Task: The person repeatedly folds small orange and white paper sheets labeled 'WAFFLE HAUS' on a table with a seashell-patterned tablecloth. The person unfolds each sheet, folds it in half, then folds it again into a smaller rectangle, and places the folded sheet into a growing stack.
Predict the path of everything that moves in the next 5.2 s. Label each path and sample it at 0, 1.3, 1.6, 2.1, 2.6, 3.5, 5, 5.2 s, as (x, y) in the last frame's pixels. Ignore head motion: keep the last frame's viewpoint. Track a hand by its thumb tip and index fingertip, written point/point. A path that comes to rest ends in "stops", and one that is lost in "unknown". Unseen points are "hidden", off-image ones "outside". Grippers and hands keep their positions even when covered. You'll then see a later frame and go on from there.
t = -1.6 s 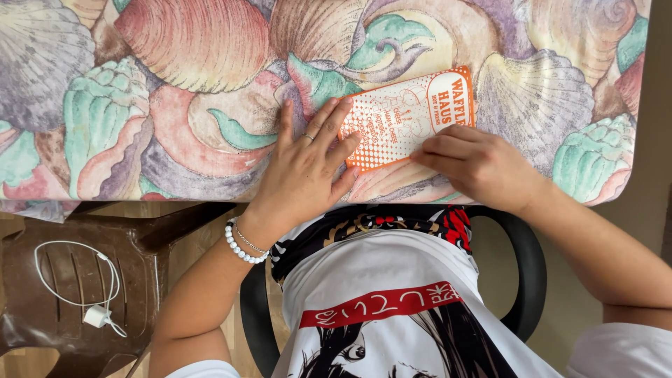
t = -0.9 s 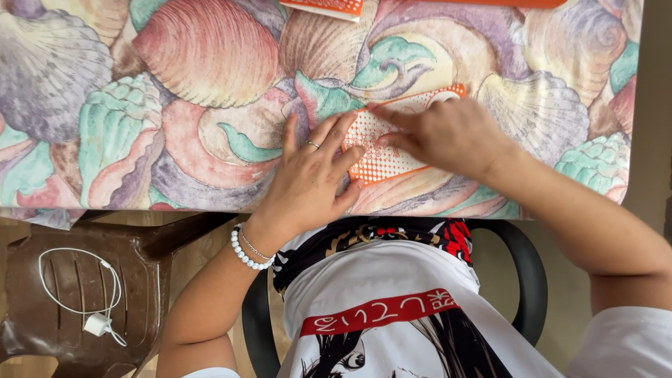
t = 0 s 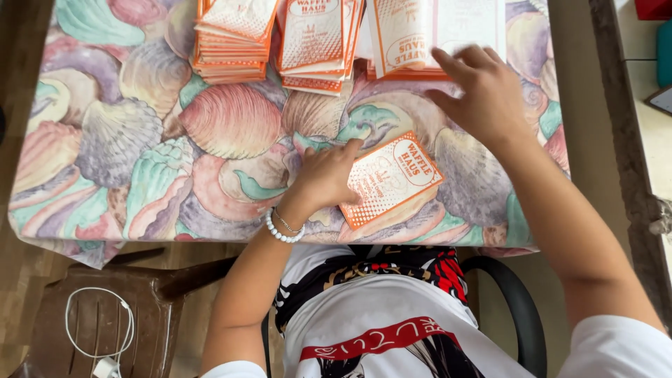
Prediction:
folded orange and white Waffle Haus paper: (391, 178) (310, 45) stops
unfolded Waffle Haus paper sheet: (430, 34) (447, 16) (437, 17) (440, 17) (435, 24) (440, 37) (403, 148) (394, 139)
left hand: (360, 205)/(359, 149) (421, 91)/(426, 65) (399, 70)/(414, 36) (416, 76)/(407, 69) (403, 75)/(415, 72) (417, 66)/(413, 79) (346, 146)/(345, 142) (329, 149)/(330, 138)
right hand: (425, 92)/(433, 52) (509, 37)/outside (428, 65)/(427, 48) (432, 67)/(434, 70) (478, 51)/(460, 57) (446, 61)/(437, 59) (415, 136)/(447, 120) (416, 148)/(437, 137)

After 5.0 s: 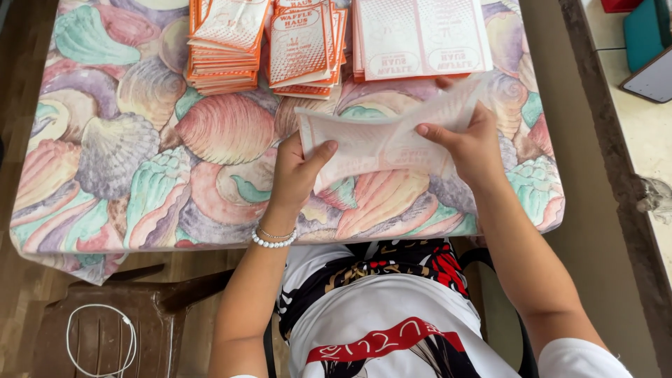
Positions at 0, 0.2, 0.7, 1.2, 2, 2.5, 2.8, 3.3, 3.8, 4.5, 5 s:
unfolded Waffle Haus paper sheet: (391, 136) (382, 130) (383, 142) (378, 137) (382, 134) (377, 132) (364, 138) (379, 172) (406, 187) stops
left hand: (336, 138)/(335, 134) (320, 143)/(321, 133) (313, 152)/(321, 147) (311, 152)/(319, 150) (313, 149)/(322, 147) (311, 154)/(319, 158) (311, 157)/(317, 152) (324, 193)/(331, 198) (339, 153)/(345, 148) (330, 157)/(339, 159) (339, 163)/(340, 169)
right hand: (401, 125)/(431, 108) (403, 138)/(423, 125) (415, 148)/(457, 96) (419, 145)/(445, 113) (420, 137)/(439, 114) (427, 122)/(471, 60) (339, 97)/(333, 86) (370, 142)/(363, 153) (367, 142)/(366, 144) (375, 149)/(378, 153) (371, 156)/(379, 161)

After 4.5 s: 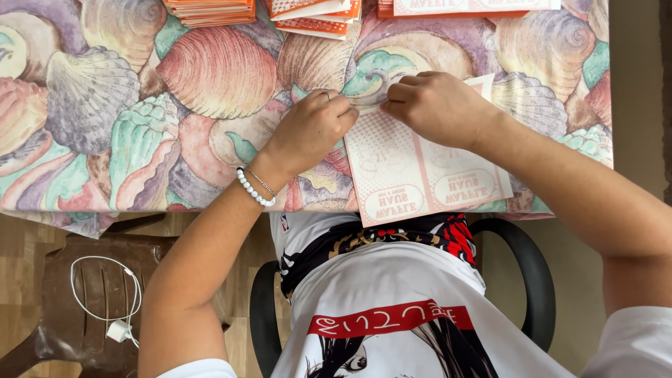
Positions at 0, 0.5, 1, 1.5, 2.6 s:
left hand: (339, 115)/(349, 118) (349, 123)/(350, 129) (337, 121)/(332, 145) (341, 126)/(336, 127) (347, 139)/(365, 113)
right hand: (393, 107)/(396, 112) (388, 116)/(396, 122) (379, 118)/(396, 124) (381, 121)/(385, 119) (398, 115)/(405, 124)

